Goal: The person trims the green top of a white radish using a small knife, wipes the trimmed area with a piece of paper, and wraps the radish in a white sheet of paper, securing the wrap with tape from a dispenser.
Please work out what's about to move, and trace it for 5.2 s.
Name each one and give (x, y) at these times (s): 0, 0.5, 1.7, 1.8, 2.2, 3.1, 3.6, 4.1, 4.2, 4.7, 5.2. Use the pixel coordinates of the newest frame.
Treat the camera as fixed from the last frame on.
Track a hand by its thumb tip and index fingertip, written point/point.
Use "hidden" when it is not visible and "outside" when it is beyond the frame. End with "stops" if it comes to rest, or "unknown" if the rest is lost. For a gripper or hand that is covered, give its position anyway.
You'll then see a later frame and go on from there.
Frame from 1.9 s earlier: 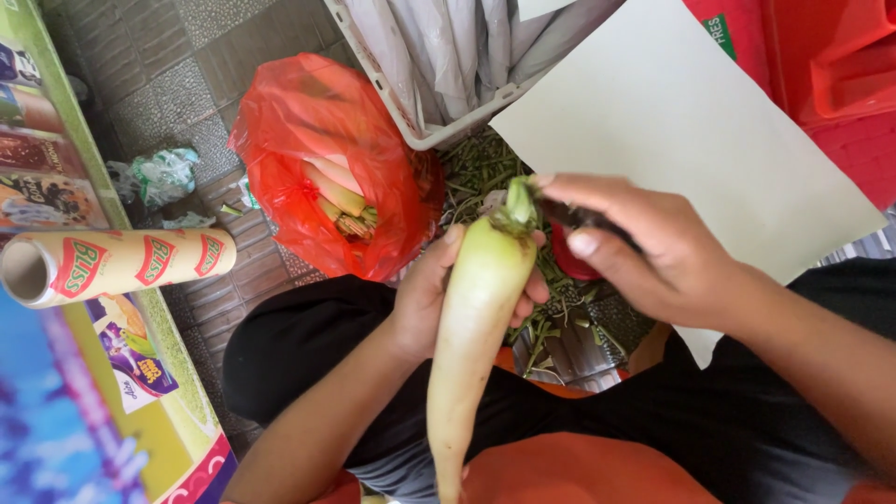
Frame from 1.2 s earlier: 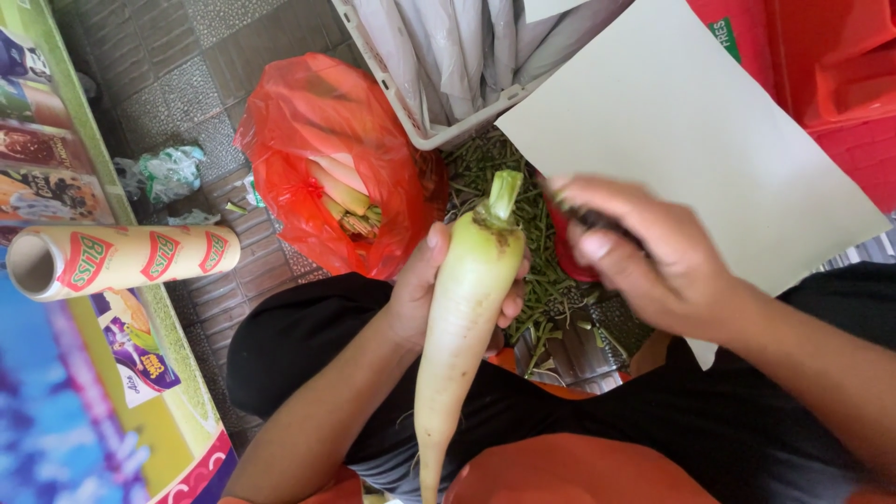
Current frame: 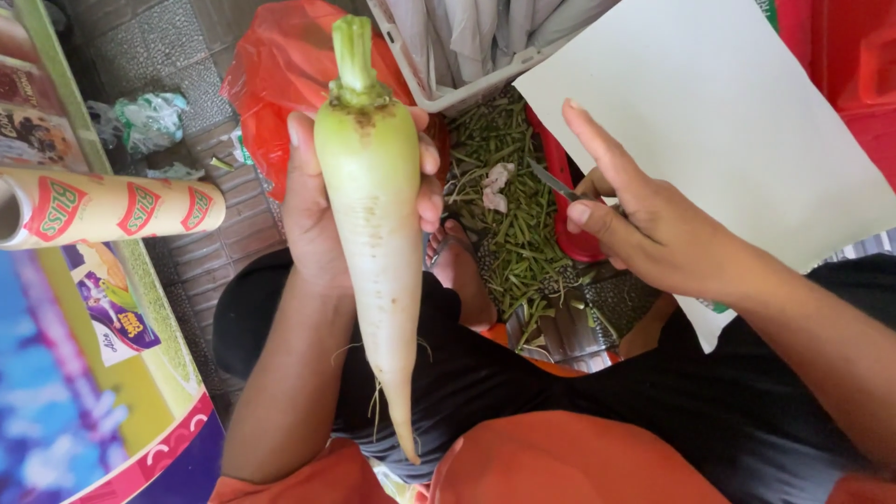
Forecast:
white radish: (379, 231) (445, 256) (446, 218) (414, 204) (267, 155) (351, 141) (321, 153) (322, 155) (322, 155) (304, 145) (296, 138)
crumpled white tissue: (497, 185) (497, 185) (497, 185) (497, 185) (497, 185) hidden hidden (508, 187) (500, 181) (465, 172) (481, 153)
left hand: (288, 122)/(426, 122) (429, 236)/(489, 171) (430, 179)/(458, 119) (364, 146)/(421, 108) (105, 89)/(255, 50) (261, 27)/(338, 30) (209, 47)/(336, 58) (211, 52)/(317, 54) (204, 54)/(320, 49) (164, 44)/(299, 46) (165, 38)/(305, 46)
right hand: (577, 208)/(571, 111) (582, 214)/(560, 173) unknown

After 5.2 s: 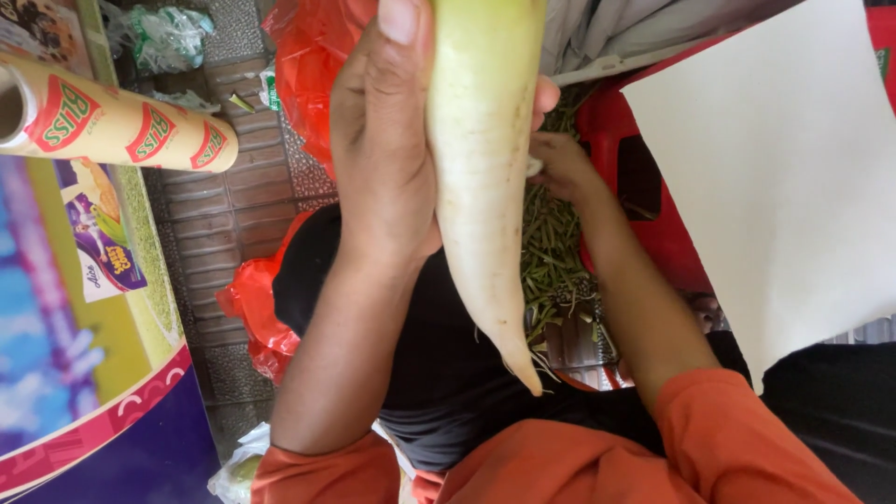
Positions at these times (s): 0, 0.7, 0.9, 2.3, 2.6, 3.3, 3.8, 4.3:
white radish: (480, 157) (523, 165) (531, 160) (615, 205) (597, 196) (602, 211) (590, 206) (611, 200)
crumpled white tissue: (533, 165) (553, 183) (539, 182) outside (667, 37) (821, 15) (781, 9) (775, 45)
left hand: (391, 10)/(508, 46) outside outside (674, 117)/(668, 80) (659, 125)/(640, 80) (652, 131)/(629, 99) (620, 82)/(633, 97) (644, 83)/(673, 113)
right hand: (523, 140)/(518, 138) (565, 162)/(564, 178) (535, 188)/(559, 163) (714, 60)/(796, 31) (682, 40)/(686, 21) (762, 116)/(765, 95) (748, 69)/(767, 41) (739, 74)/(738, 51)

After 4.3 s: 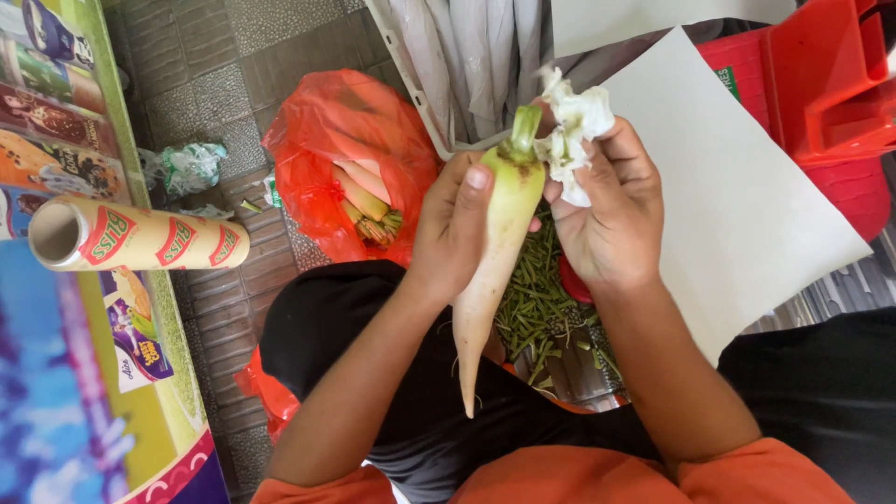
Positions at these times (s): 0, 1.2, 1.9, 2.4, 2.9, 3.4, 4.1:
white radish: (497, 249) (499, 202) (503, 254) (491, 278) (500, 266) (505, 266) (503, 283)
crumpled white tissue: (573, 130) (552, 189) (554, 200) (581, 186) (588, 191) (551, 194) (559, 193)
left hand: (489, 170)/(528, 181) (532, 201)/(493, 160) (507, 185)/(534, 192) (511, 232)/(512, 188) (493, 190)/(546, 209) (505, 196)/(542, 211) (536, 260)/(531, 205)
right hand: (580, 145)/(577, 130) (559, 167)/(559, 163) (564, 178)/(558, 169) (592, 171)/(594, 156) (604, 171)/(594, 158) (561, 195)/(554, 177) (564, 178)/(565, 178)

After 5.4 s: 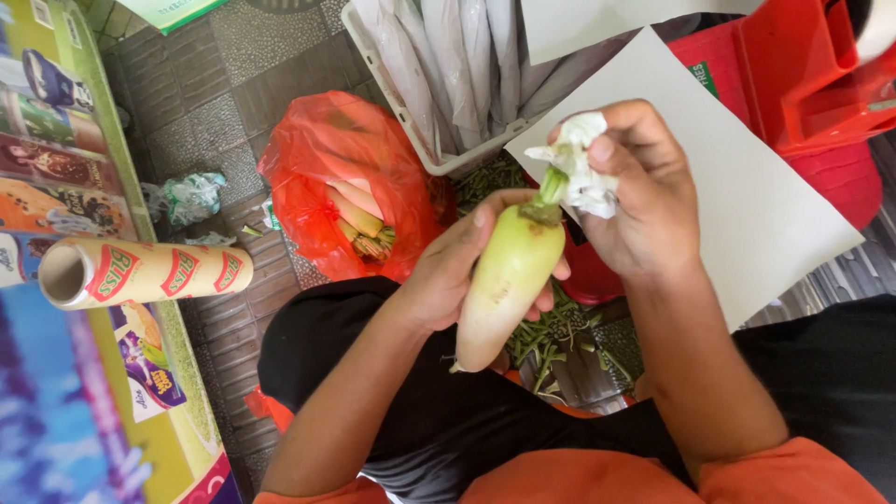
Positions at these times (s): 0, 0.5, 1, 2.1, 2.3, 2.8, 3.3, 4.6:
white radish: (510, 277) (484, 272) (485, 277) (469, 288) (463, 292) (478, 294) (476, 285) (496, 275)
crumpled white tissue: (580, 165) (553, 188) (539, 210) (542, 227) (536, 224) (546, 212) (560, 227) (558, 187)
left hand: (486, 211)/(546, 209) (476, 254)/(516, 221) (511, 257)/(494, 218) (449, 196)/(536, 251) (449, 192)/(527, 259) (454, 227)/(532, 228) (463, 196)/(542, 238) (512, 227)/(523, 210)
right hand: (593, 150)/(588, 142) (558, 189)/(557, 174) (533, 189)/(532, 186) (533, 211)/(538, 202) (528, 217)/(531, 209) (542, 192)/(548, 186) (538, 192)/(530, 187) (568, 165)/(557, 157)

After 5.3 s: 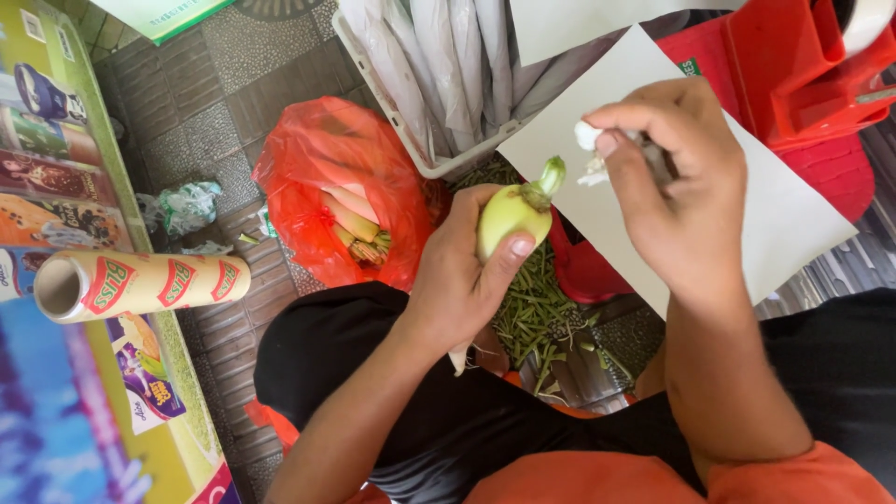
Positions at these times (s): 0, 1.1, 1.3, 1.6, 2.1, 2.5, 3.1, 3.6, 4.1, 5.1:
white radish: (504, 235) (327, 199) (307, 198) (390, 156) (534, 102) (647, 135) (701, 128) (848, 111) (606, 172) (594, 175)
crumpled white tissue: (595, 151) (536, 218) (510, 237) (522, 280) stops
white sheet of paper: (756, 203) (756, 203) (756, 203) (756, 203) (756, 203) (756, 203) (756, 203) (647, 185) (654, 149) (666, 145)
left hand: (526, 239)/(511, 194) (215, 172)/(284, 128) (165, 172)/(224, 107) (257, 105)/(318, 73) (460, 29)/outside (614, 57)/(615, 24) (610, 47)/(637, 37) (529, 115)/(516, 127) (504, 119)/(501, 128) (497, 107)/(511, 122)
right hand: (599, 135)/(590, 126) (530, 213)/(517, 204) (518, 230)/(504, 212) (595, 189)/(580, 163) outside outside (698, 184)/(696, 125) (834, 123)/(839, 67) (624, 213)/(619, 170) (578, 230)/(595, 156)

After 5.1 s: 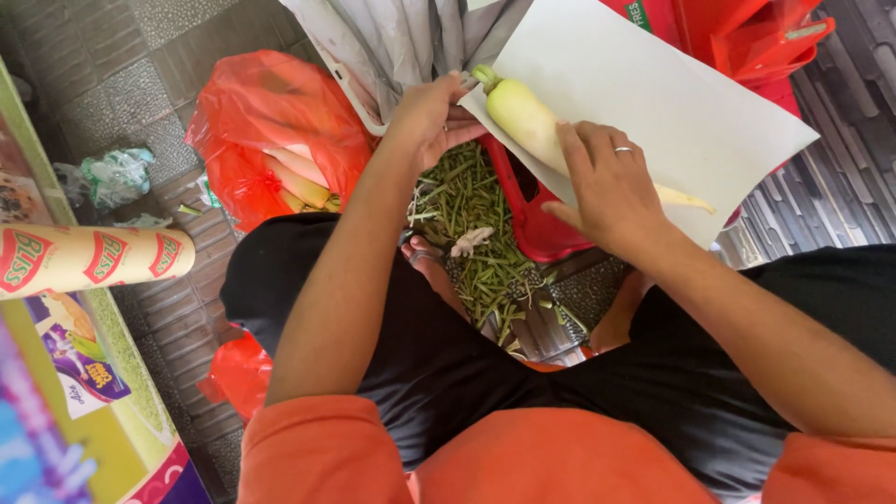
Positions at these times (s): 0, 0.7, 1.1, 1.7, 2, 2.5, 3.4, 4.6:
white radish: (563, 146) (578, 149) (593, 172) (514, 123) hidden hidden hidden hidden
white sheet of paper: (637, 112) (650, 122) (650, 150) (637, 164) (629, 162) (637, 170) (607, 176) (589, 147)
left hand: (461, 72)/(476, 89) (541, 158)/(558, 132) (549, 174)/(564, 150) (565, 197)/(600, 163) (536, 177)/(564, 148) (535, 195)/(564, 155) (553, 199)/(575, 147) (589, 140)/(558, 137)
right hand: (547, 204)/(563, 125) (573, 183)/(583, 124) (552, 244)/(552, 204) (584, 215)/(592, 179) (589, 209)/(593, 175) (568, 223)/(580, 178) (593, 210)/(618, 170) (574, 184)/(608, 123)

